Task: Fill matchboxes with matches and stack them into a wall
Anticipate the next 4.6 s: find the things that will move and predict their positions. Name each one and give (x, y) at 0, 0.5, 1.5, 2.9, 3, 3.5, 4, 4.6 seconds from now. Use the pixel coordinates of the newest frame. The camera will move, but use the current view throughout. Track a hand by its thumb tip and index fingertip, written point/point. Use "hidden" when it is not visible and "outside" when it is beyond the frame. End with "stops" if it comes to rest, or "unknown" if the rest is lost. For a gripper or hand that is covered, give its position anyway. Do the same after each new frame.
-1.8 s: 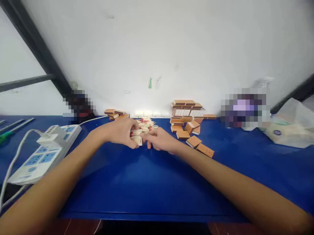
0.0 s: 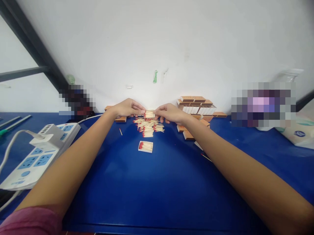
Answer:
white matchbox tray: (150, 115) (150, 116) (151, 112) (164, 108) (163, 108) (161, 109) (161, 109) hidden
red-tipped matchstick: (121, 132) (121, 132) (121, 132) (121, 132) (121, 132) (120, 132) (125, 132) (143, 124)
left hand: (146, 115)/(146, 113) (145, 119)/(146, 113) (150, 108)/(149, 105) (140, 104)/(138, 103) (140, 105)/(138, 103) (116, 132)/(122, 127) (119, 133)/(122, 131) (141, 126)/(140, 124)
right hand: (151, 114)/(154, 118) (154, 120)/(155, 117) (155, 114)/(156, 110) (169, 109)/(168, 111) (169, 110)/(168, 112) (166, 106)/(165, 109) (162, 96)/(162, 100) (149, 133)/(154, 131)

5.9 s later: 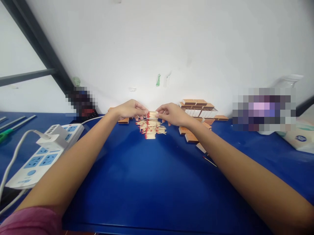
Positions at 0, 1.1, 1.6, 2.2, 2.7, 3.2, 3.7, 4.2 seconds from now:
white matchbox tray: (153, 116) (153, 115) (153, 114) (154, 111) stops
left hand: (150, 114)/(150, 116) (148, 118)/(148, 115) (148, 116)/(148, 112) (148, 113)/(149, 109) (149, 113)/(149, 108) (149, 112)/(150, 107) (149, 113)/(150, 106) (149, 113)/(149, 109)

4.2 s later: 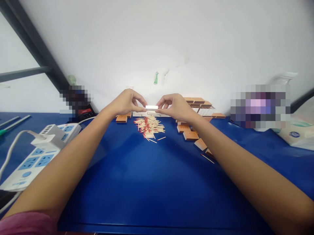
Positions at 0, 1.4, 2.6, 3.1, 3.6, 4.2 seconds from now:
left hand: (147, 112)/(147, 108) (149, 110)/(149, 107) (149, 110)/(150, 111) (152, 108)/(152, 109) (142, 141)/(143, 141) (150, 137)/(144, 140)
right hand: (155, 112)/(158, 109) (156, 106)/(155, 104) (163, 103)/(164, 105) (165, 131)/(164, 129) (154, 137)/(154, 137) (188, 141)/(196, 141)

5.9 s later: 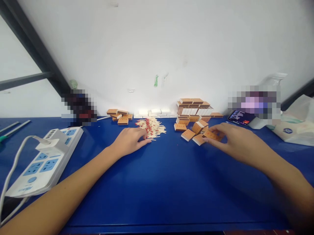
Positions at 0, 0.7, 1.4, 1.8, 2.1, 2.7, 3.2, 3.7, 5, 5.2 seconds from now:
orange matchbox: (212, 136) (208, 140) (214, 153) (203, 137) (204, 142) (190, 131) (207, 119) (218, 110) (215, 109) (214, 109)
orange matchbox: (200, 139) (198, 140) (200, 143) (200, 143) (197, 145) (186, 134) (204, 121) (216, 113) stops
orange matchbox: (188, 135) (188, 135) (188, 135) (188, 135) (188, 135) (186, 136) (202, 124) (214, 115) hidden hidden
right hand: (204, 139)/(209, 133) (202, 136)/(208, 127) (215, 157)/(208, 148) (206, 141)/(200, 131) (205, 147)/(199, 137) (189, 137)/(186, 132) unknown

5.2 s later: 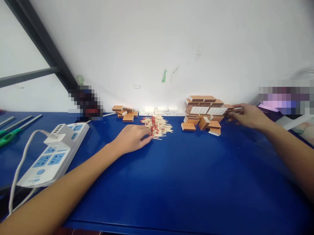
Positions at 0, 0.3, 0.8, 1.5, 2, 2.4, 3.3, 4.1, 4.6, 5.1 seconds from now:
orange matchbox: (214, 125) (214, 125) (216, 127) (218, 130) (221, 126) (250, 109) (238, 107) (237, 110) hidden hidden
orange matchbox: (215, 132) (215, 132) (215, 132) (215, 142) (218, 130) (246, 113) (237, 113) (236, 114) hidden hidden
orange matchbox: (204, 123) (204, 123) (204, 123) (204, 123) (204, 123) (204, 123) (204, 123) (204, 123) (204, 123) (214, 127)

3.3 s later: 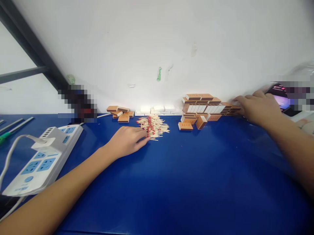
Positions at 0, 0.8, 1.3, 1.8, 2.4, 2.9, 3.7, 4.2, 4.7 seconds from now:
orange matchbox: (201, 122) (201, 122) (201, 122) (211, 127) (238, 106) (238, 106) (236, 105) (236, 105) hidden
orange matchbox: (214, 117) (214, 117) (214, 117) (214, 117) (214, 117) (214, 117) (214, 117) (215, 117) (237, 100)
right hand: (235, 109)/(236, 102) (231, 113)/(240, 106) (204, 115)/(207, 113) (208, 119)/(206, 122) (233, 113)/(235, 107) unknown

